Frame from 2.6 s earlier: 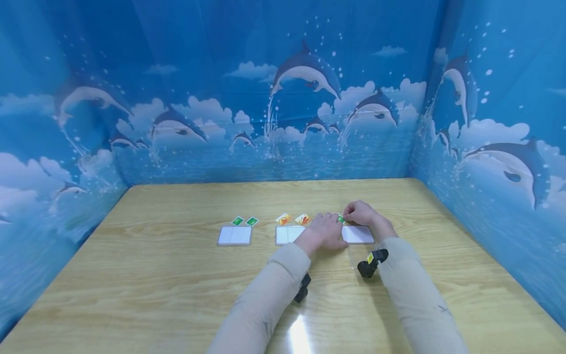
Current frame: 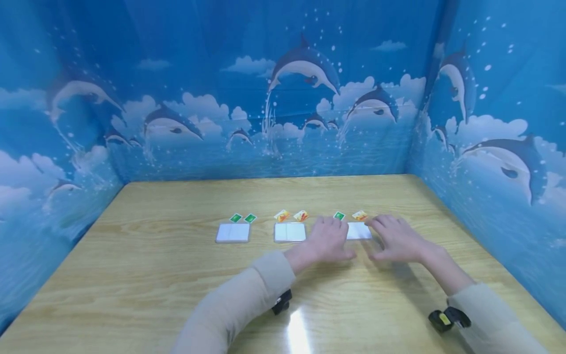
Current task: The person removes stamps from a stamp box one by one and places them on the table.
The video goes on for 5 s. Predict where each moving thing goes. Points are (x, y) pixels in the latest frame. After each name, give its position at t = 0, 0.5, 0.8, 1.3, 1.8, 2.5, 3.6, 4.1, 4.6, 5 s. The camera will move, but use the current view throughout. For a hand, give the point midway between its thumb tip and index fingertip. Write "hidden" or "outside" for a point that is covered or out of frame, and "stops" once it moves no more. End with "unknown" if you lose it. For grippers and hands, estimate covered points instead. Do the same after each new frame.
clear plastic stamp box lid: (362, 251) (364, 253) (364, 253) (362, 252) (360, 249) (359, 241) (356, 231) stops
left hand: (348, 244) (356, 260) (354, 259) (354, 257) (349, 253) (349, 239) (345, 231) stops
right hand: (367, 239) (373, 254) (373, 257) (372, 256) (370, 249) (364, 237) (359, 228) stops

